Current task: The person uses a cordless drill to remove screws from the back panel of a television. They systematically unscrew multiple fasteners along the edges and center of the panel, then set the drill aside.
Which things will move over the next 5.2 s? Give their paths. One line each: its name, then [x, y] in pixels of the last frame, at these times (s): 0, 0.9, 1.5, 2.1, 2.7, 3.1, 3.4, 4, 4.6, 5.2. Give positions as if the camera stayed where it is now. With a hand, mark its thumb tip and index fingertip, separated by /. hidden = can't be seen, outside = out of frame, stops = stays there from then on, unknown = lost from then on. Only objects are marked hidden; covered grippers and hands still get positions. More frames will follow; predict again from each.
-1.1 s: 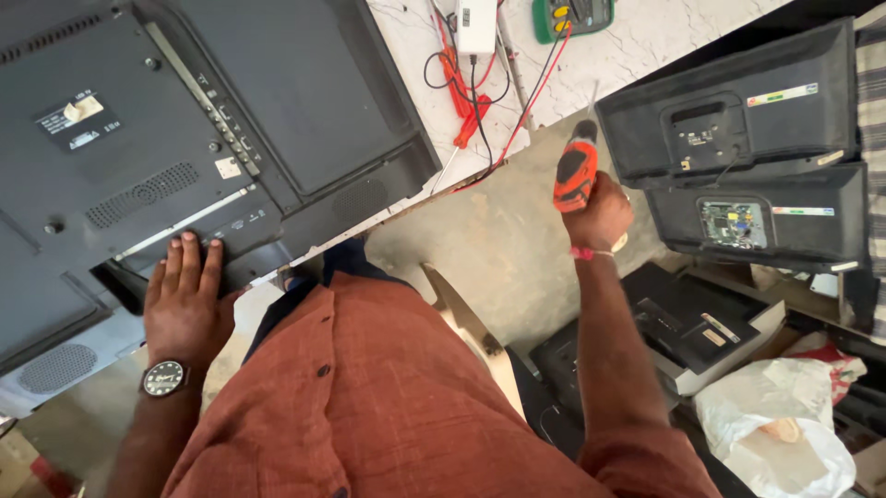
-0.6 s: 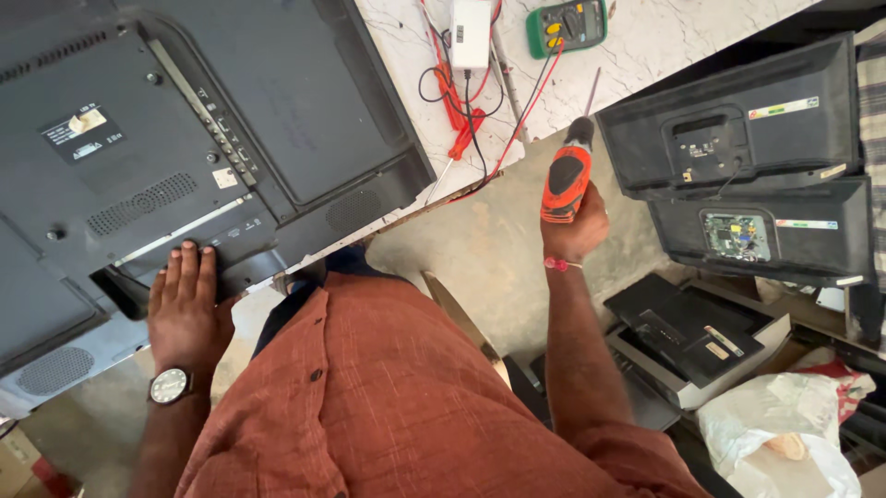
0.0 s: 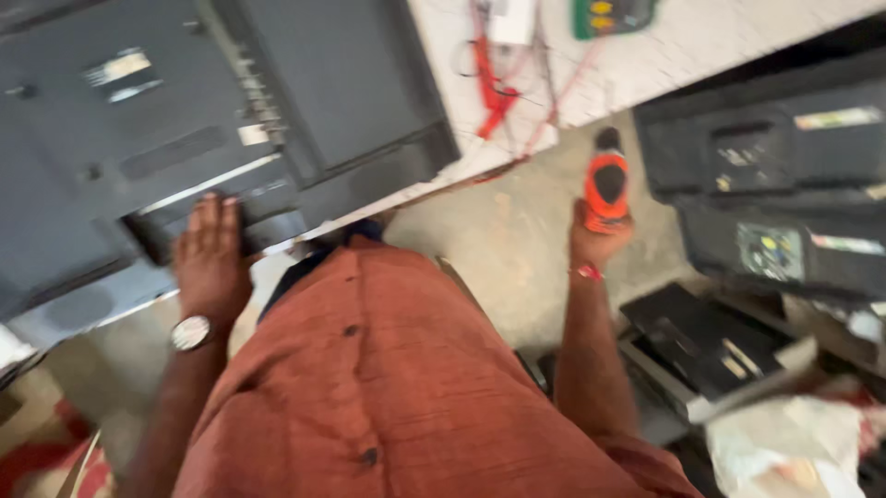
orange and black cordless drill: [606, 184] [626, 190] [569, 289] [507, 317] [507, 321] [494, 314] [492, 306] [495, 293] [482, 274] [467, 270]
left hand: [256, 255]/[226, 201] [261, 261]/[226, 207] [307, 196]/[321, 175] [301, 227]/[313, 227] [313, 237]/[327, 244] [307, 242]/[315, 249] [311, 241]/[323, 247] [324, 239]/[336, 244] [323, 236]/[335, 235] [313, 233]/[333, 231]
right hand: [595, 190]/[604, 194] [588, 201]/[606, 193] [529, 308]/[536, 283] [502, 347]/[499, 313] [507, 361]/[499, 315] [497, 353]/[489, 306] [492, 338]/[485, 301] [500, 333]/[494, 293] [483, 316]/[477, 272] [465, 307]/[464, 262]

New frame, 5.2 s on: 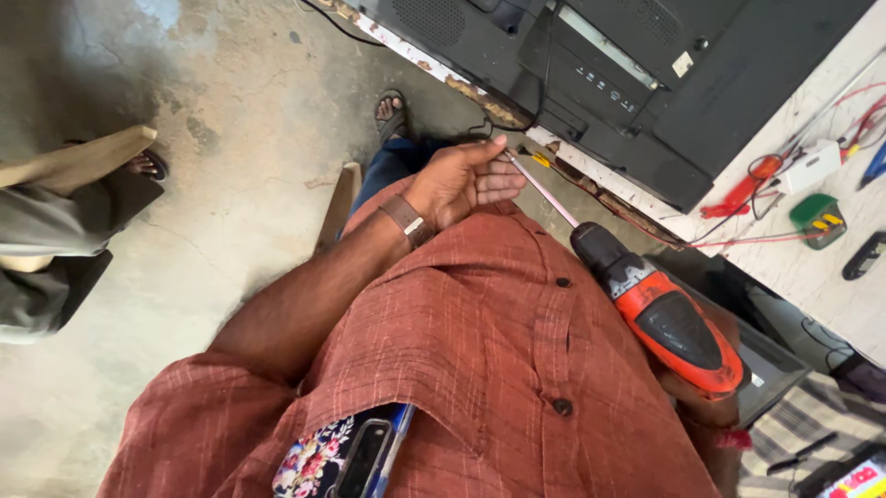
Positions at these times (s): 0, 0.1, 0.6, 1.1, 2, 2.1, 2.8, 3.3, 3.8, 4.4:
orange and black cordless drill: [651, 303] [652, 299] [639, 319] [639, 309] [630, 315] [630, 313] [641, 309] [686, 317] [678, 329] [664, 330]
left hand: [502, 143]/[508, 154] [501, 143]/[508, 153] [511, 154]/[508, 166] [509, 158]/[508, 169] [506, 161]/[506, 171] [508, 160]/[508, 171] [535, 173]/[535, 171] [481, 105]/[508, 65] [513, 207]/[528, 142] [508, 148]/[567, 67]
right hand: [629, 329]/[641, 291] [634, 332]/[645, 294] [627, 358]/[640, 320] [639, 350]/[639, 310] [626, 340]/[630, 310] [624, 335]/[632, 309] [628, 323]/[640, 303] [643, 328]/[653, 310] [637, 344]/[646, 327] [629, 348]/[642, 330]

